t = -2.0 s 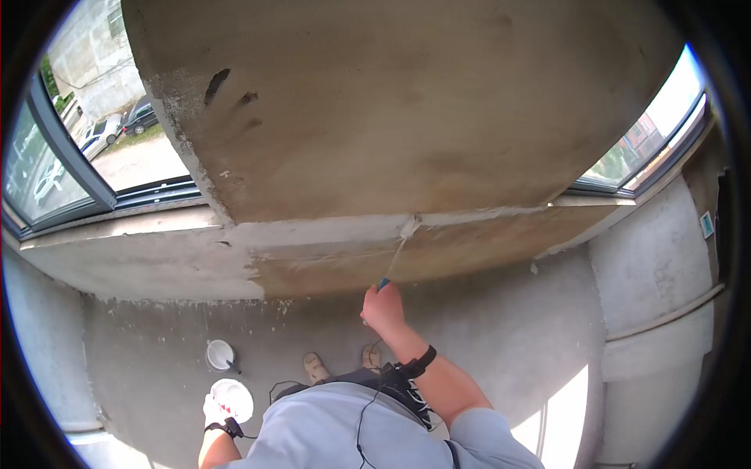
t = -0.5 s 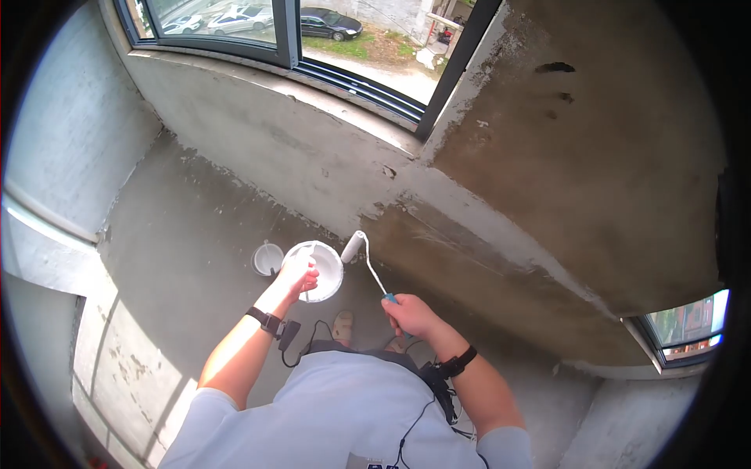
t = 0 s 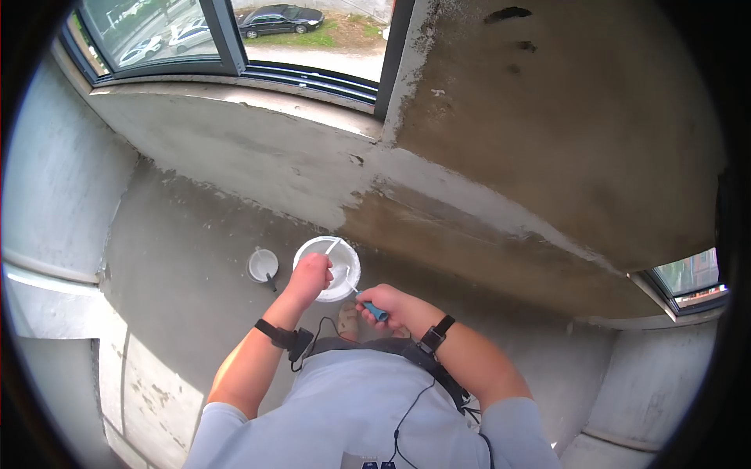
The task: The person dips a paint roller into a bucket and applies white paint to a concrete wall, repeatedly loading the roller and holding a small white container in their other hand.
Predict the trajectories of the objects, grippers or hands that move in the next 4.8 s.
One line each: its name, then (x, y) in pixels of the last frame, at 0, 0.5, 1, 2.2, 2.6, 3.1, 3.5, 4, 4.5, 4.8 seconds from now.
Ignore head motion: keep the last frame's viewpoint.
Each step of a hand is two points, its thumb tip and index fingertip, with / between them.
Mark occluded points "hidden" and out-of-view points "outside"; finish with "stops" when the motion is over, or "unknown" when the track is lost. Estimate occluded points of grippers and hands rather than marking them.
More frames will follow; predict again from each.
small paint roller with blue handle: (356, 291) (360, 288) (364, 291) (392, 279) (422, 260) (468, 235) (439, 224) (436, 218) (491, 247) (533, 269)
white paint bucket with handle: (326, 269) (340, 268) (343, 272) (354, 264) (341, 266) (304, 275) (264, 316) (253, 361) (262, 321) (271, 311)
left hand: (327, 258)/(332, 267) (339, 263)/(345, 269) (343, 267)/(349, 275) (346, 255)/(353, 259) (338, 251)/(345, 256) (296, 260)/(297, 269) (254, 297)/(259, 305) (234, 343)/(246, 343) (245, 310)/(251, 316) (253, 300)/(258, 306)
right hand: (362, 298)/(364, 308) (363, 291)/(365, 301) (368, 294)/(369, 304) (408, 323)/(415, 326) (429, 307)/(434, 314) (470, 276)/(472, 285) (447, 266)/(453, 272) (444, 262)/(449, 269) (483, 287)/(485, 294) (517, 297)/(510, 306)

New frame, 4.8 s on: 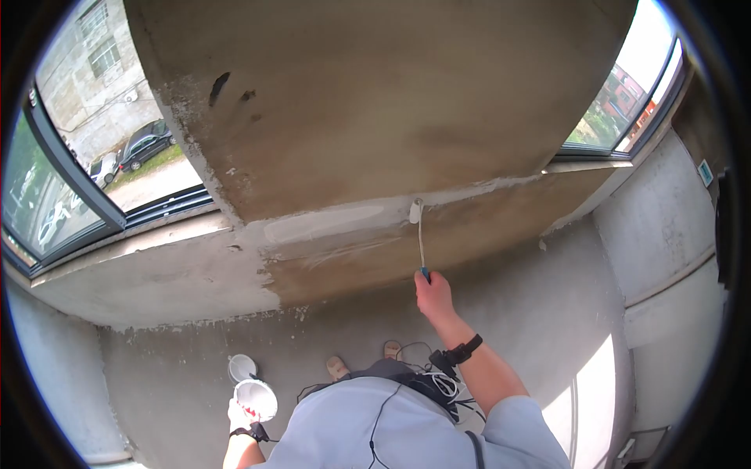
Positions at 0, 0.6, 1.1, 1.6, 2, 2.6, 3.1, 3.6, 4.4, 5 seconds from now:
small paint roller with blue handle: (421, 243) (423, 237) (393, 237) (421, 224) (452, 217) (500, 201) (483, 206) (440, 217) (477, 208) (526, 196)
white paint bucket with handle: (255, 401) (261, 405) (249, 403) (256, 404) (272, 382) (282, 370) (276, 379) (260, 368) (275, 376) (297, 367)
left hand: (236, 400)/(243, 402) (238, 400)/(246, 405) (228, 399)/(233, 405) (237, 398)/(242, 403) (251, 380)/(257, 387) (255, 366)/(265, 373) (251, 371)/(258, 379) (234, 362)/(241, 370) (246, 367)/(255, 375) (268, 366)/(277, 374)
right hand: (422, 275)/(423, 285) (414, 268)/(411, 278) (379, 269)/(379, 281) (402, 253)/(403, 262) (423, 249)/(427, 247) (482, 220)/(481, 223) (460, 227)/(462, 229) (420, 269)/(423, 264) (448, 254)/(453, 247) (495, 220)/(498, 222)

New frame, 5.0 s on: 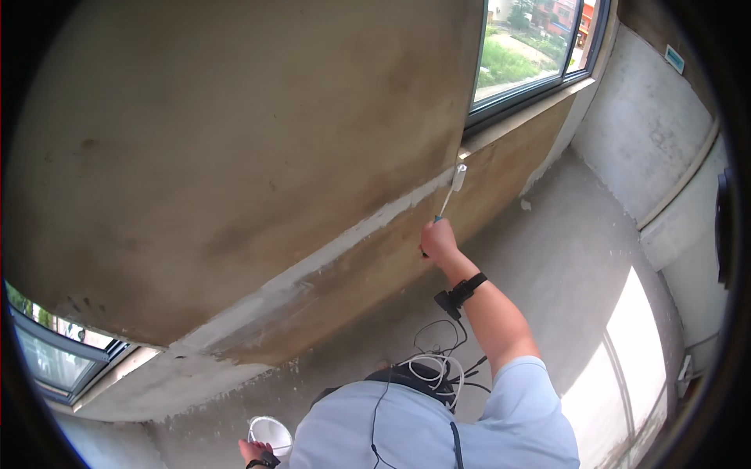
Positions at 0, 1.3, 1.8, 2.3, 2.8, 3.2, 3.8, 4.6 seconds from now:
small paint roller with blue handle: (447, 199) (271, 332) (216, 382) (188, 389) (191, 381) (191, 376) (225, 350) (292, 302)
white paint bucket with handle: (270, 436) (229, 446) (238, 465) outside outside outside outside (241, 452)
left hand: (244, 440)/(253, 445) (210, 443)/(218, 448) (222, 464)/(229, 467) outside outside outside outside (222, 451)/(229, 455)
right hand: (412, 247)/(419, 246) (268, 368)/(279, 369) (233, 414)/(242, 417) (204, 416)/(214, 419) (194, 411)/(203, 412) (183, 396)/(190, 400) (210, 368)/(217, 372) (269, 336)/(274, 341)

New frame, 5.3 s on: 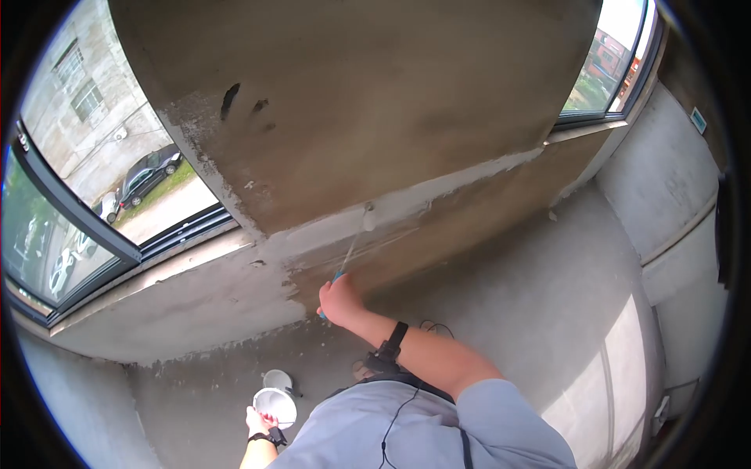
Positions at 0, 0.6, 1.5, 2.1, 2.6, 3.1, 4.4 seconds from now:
small paint roller with blue handle: (351, 249) (380, 232) (372, 241) (304, 269) (332, 256) (330, 257) (310, 270)
white paint bucket with handle: (275, 409) (281, 433) (281, 419) (283, 444) (289, 448) (286, 443) (292, 448)
left hand: (251, 407)/(261, 415) (259, 430)/(268, 435) (259, 417)/(267, 423) (261, 444)/(270, 448) (269, 450)/(279, 453) (266, 446)/(276, 449) (271, 451)/(282, 454)
right hand: (325, 289)/(334, 286) (353, 260)/(351, 269) (348, 271)/(351, 278) (285, 321)/(293, 323) (307, 287)/(316, 294) (300, 297)/(312, 298) (296, 308)/(305, 313)

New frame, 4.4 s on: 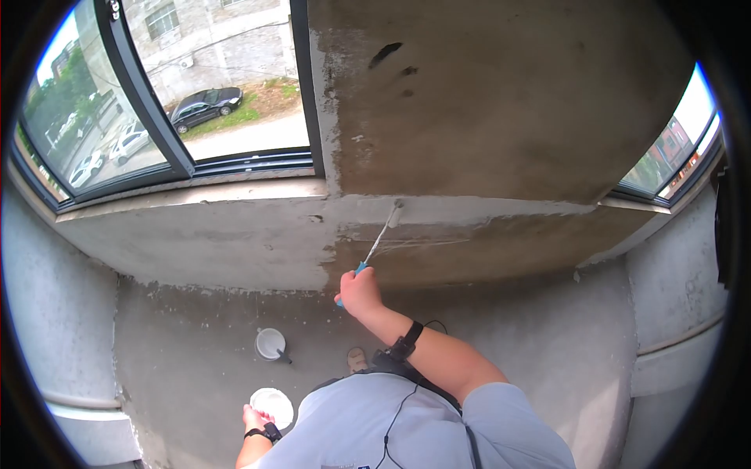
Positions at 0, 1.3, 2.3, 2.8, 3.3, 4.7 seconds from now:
small paint roller with blue handle: (378, 239) (342, 244) (352, 240) (395, 237) (449, 231) (347, 246)
white paint bucket with handle: (271, 409) (272, 416) (270, 397) (277, 409) (275, 385) (265, 427)
left hand: (248, 405)/(258, 412) (253, 415)/(262, 421) (250, 396)/(258, 403) (256, 400)/(264, 407) (254, 383)/(261, 391) (243, 423)/(251, 429)
right hand: (351, 270)/(356, 279) (326, 285)/(333, 291) (334, 282)/(341, 289) (368, 270)/(372, 277) (421, 248)/(419, 257) (312, 270)/(310, 276)

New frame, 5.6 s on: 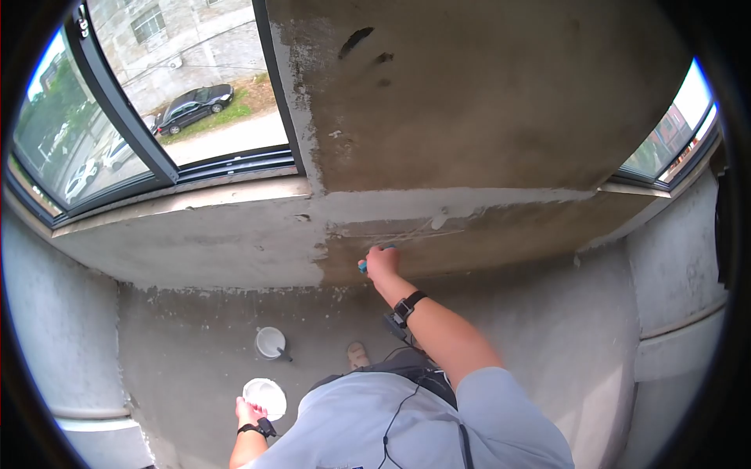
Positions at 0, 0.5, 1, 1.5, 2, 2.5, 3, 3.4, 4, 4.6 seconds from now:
small paint roller with blue handle: (407, 238) (315, 248) (341, 244) (454, 229) (521, 222) (490, 226) (450, 232) (485, 223) (550, 215) (509, 228)
white paint bucket with handle: (264, 400) (267, 422) (287, 441) (280, 382) (305, 356) (296, 354) (264, 377) (284, 372) (319, 323) (314, 342)
left hand: (242, 397)/(250, 405) (248, 426)/(257, 431) (262, 439)/(273, 442) (262, 383)/(270, 390) (278, 344)/(286, 352) (271, 347)/(277, 356) (240, 365)/(248, 375) (257, 360)/(265, 370) (297, 316)/(300, 322) (288, 326)/(297, 336)
right hand: (377, 247)/(374, 254) (280, 268)/(286, 271) (307, 260)/(313, 266) (423, 238)/(419, 246) (500, 228)/(497, 235) (462, 246)/(460, 255) (422, 256)/(422, 264) (456, 243)/(455, 250) (531, 223)/(529, 231) (489, 255)/(485, 266)

